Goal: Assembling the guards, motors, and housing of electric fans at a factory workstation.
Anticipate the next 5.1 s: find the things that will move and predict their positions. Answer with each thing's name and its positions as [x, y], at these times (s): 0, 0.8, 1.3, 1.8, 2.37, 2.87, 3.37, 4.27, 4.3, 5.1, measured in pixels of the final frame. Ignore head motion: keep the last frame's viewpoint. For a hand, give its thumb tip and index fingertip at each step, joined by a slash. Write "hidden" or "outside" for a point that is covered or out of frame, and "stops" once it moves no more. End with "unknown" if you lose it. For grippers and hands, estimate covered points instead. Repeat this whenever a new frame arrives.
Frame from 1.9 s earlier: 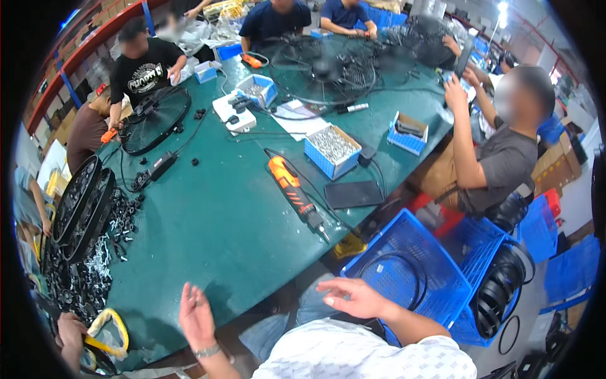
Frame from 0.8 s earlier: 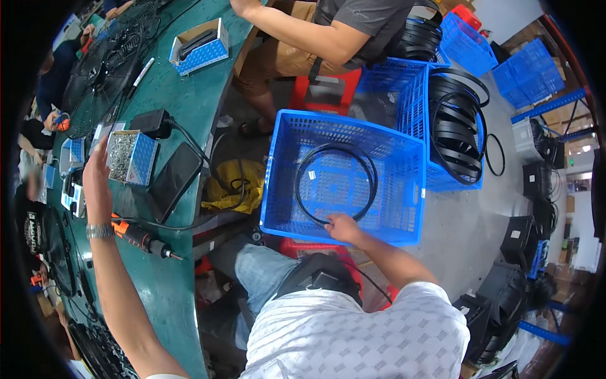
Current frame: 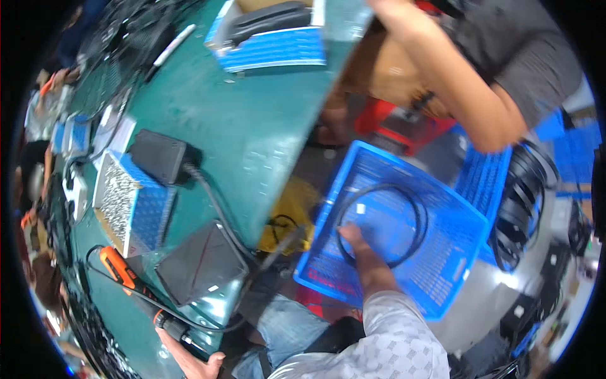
black fan guard rim ring: [381, 226] [371, 228] [363, 229] [365, 241] [415, 297] hidden [110, 369] [155, 338] [155, 338] [152, 361]
left hand: [221, 356]/[159, 327] [213, 339]/[184, 329] [224, 350]/[168, 325] [217, 333]/[163, 312] [219, 343]/[178, 318] outside outside outside stops
right hand: [340, 228]/[346, 228] [337, 211]/[340, 217] [325, 232]/[325, 237] [349, 259]/[351, 260] [425, 357]/[427, 343] unknown

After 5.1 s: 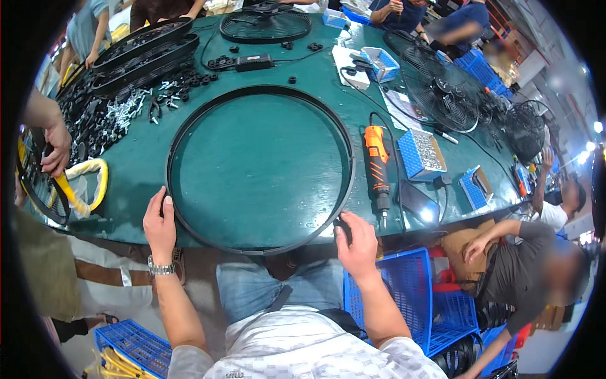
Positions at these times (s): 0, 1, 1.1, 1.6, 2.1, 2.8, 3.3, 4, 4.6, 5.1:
black fan guard rim ring: [259, 171] [256, 170] [257, 170] [261, 170] [258, 169] [254, 170] [255, 173] [254, 175] [256, 142] [278, 118]
left hand: [166, 199]/[163, 189] [167, 199]/[162, 189] [167, 199]/[163, 190] [168, 199]/[163, 188] [170, 199]/[164, 189] [169, 199]/[165, 190] [167, 199]/[165, 188] [169, 199]/[168, 187] [200, 168]/[181, 153] [219, 139]/[199, 114]
right hand: [341, 229]/[346, 216] [348, 199]/[352, 189] [351, 199]/[355, 189] [359, 199]/[358, 188] [358, 199]/[357, 189] [358, 199]/[357, 189] [359, 199]/[357, 188] [314, 243]/[321, 224] [342, 186]/[355, 174] [358, 153]/[364, 147]

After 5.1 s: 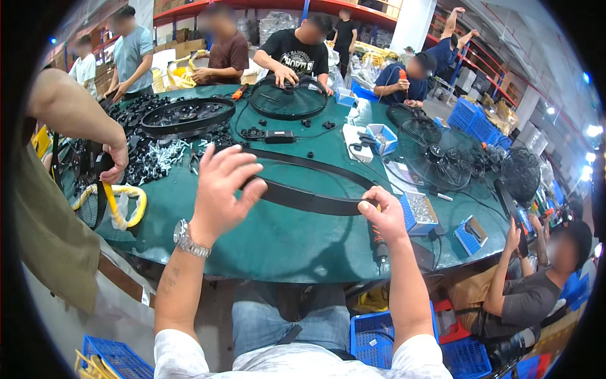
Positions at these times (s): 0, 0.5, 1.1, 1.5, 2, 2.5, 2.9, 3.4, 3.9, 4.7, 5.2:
black fan guard rim ring: [303, 182] [298, 197] [305, 192] [302, 207] [286, 222] [297, 228] [300, 230] [334, 208] [403, 160] [414, 168] [411, 168]
left hand: [269, 189]/[257, 171] [296, 227]/[269, 215] [304, 195]/[284, 210] [299, 261]/[288, 251] [288, 289]/[273, 285] [272, 290]/[260, 287] [266, 287]/[254, 283] unknown
right hand: [358, 207]/[363, 204] [332, 220]/[335, 203] [352, 216]/[347, 206] [325, 244]/[327, 244] [308, 280]/[306, 276] [295, 293]/[298, 284] [295, 289]/[295, 284] [355, 250]/[373, 231] [397, 245]/[401, 239] [389, 252]/[395, 251] [388, 254]/[393, 248]

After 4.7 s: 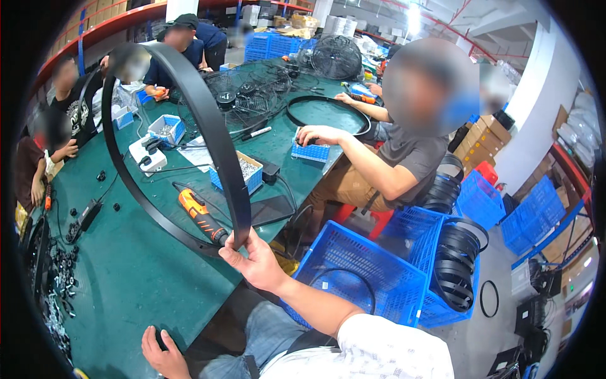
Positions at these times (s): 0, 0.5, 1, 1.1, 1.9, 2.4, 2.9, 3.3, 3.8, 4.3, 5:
black fan guard rim ring: [176, 150] [173, 152] [198, 150] [203, 152] [221, 171] [219, 164] [121, 241] [131, 310] [143, 307] stops
left hand: [161, 335]/[151, 330] [162, 335]/[151, 330] [163, 335]/[152, 330] [162, 335]/[152, 330] [162, 335]/[152, 330] [160, 334]/[151, 329] [138, 356]/[129, 340] outside/[146, 368] [187, 376]/[196, 372] outside/[189, 377] [193, 368]/[172, 368]
right hand: [222, 251]/[228, 243] [223, 254]/[226, 241] [248, 218]/[250, 204] [252, 213]/[254, 200] [259, 200]/[260, 196] [243, 211]/[247, 203] [181, 320]/[173, 301] [190, 350]/[181, 348] [215, 325]/[196, 294] [217, 312]/[206, 284] [218, 310]/[208, 285]

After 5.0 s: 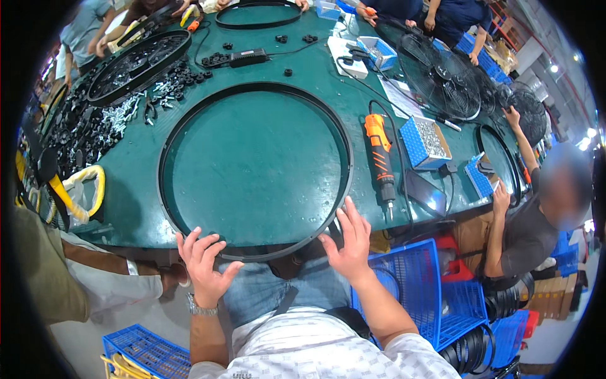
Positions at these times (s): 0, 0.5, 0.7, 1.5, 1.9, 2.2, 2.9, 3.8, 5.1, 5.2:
black fan guard rim ring: [256, 171] [254, 172] [252, 173] [252, 173] [252, 173] [252, 172] [123, 112] [238, 164] stops
left hand: [243, 262]/[221, 246] [246, 263]/[223, 243] [247, 263]/[224, 243] [248, 262]/[225, 243] [249, 264]/[227, 243] [267, 264]/[260, 249] [125, 273]/[127, 249] [190, 241]/[194, 225] [188, 244]/[198, 232] [187, 243]/[197, 232]
right hand: [323, 235]/[341, 210] [326, 235]/[340, 223] [327, 235]/[338, 227] [328, 234]/[338, 230] [328, 235]/[337, 230] [327, 234]/[338, 229] [329, 232]/[337, 224] [338, 229]/[340, 223] [332, 233]/[334, 226] [331, 233]/[334, 225]

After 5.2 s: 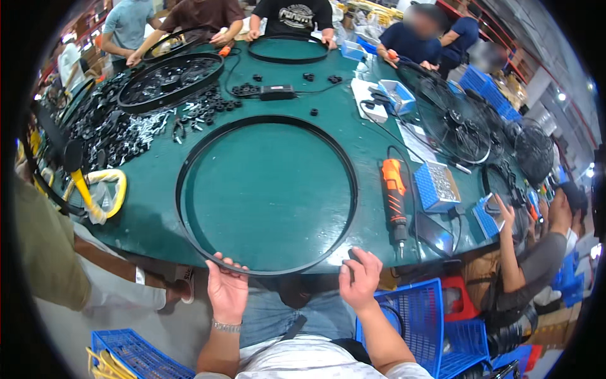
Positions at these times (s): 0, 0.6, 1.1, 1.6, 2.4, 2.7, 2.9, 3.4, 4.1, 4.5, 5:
black fan guard rim ring: [266, 194] [267, 196] [272, 197] [269, 184] [295, 174] [289, 186] stops
black wire fan guard with motor: [454, 122] [454, 122] [454, 122] [454, 122] [454, 122] [454, 122] [454, 122] [454, 120] [462, 118] [463, 120] [489, 107]
left hand: [206, 263]/[218, 254] [204, 262]/[217, 250] [216, 261]/[238, 249] [180, 232]/[198, 225] [316, 257]/[308, 236] [298, 279]/[296, 263] [298, 275]/[298, 257] [295, 265]/[293, 256] [296, 275]/[292, 262] [302, 271]/[299, 256] [305, 271]/[304, 258]
right hand: [344, 268]/[348, 261] [343, 267]/[347, 260] [348, 265]/[350, 260] [342, 267]/[346, 261] [341, 269]/[346, 263] [431, 259]/[442, 254] [472, 186]/[479, 181] [437, 156]/[440, 149] [463, 147]/[465, 141] [475, 143]/[475, 140] [512, 148]/[512, 139]

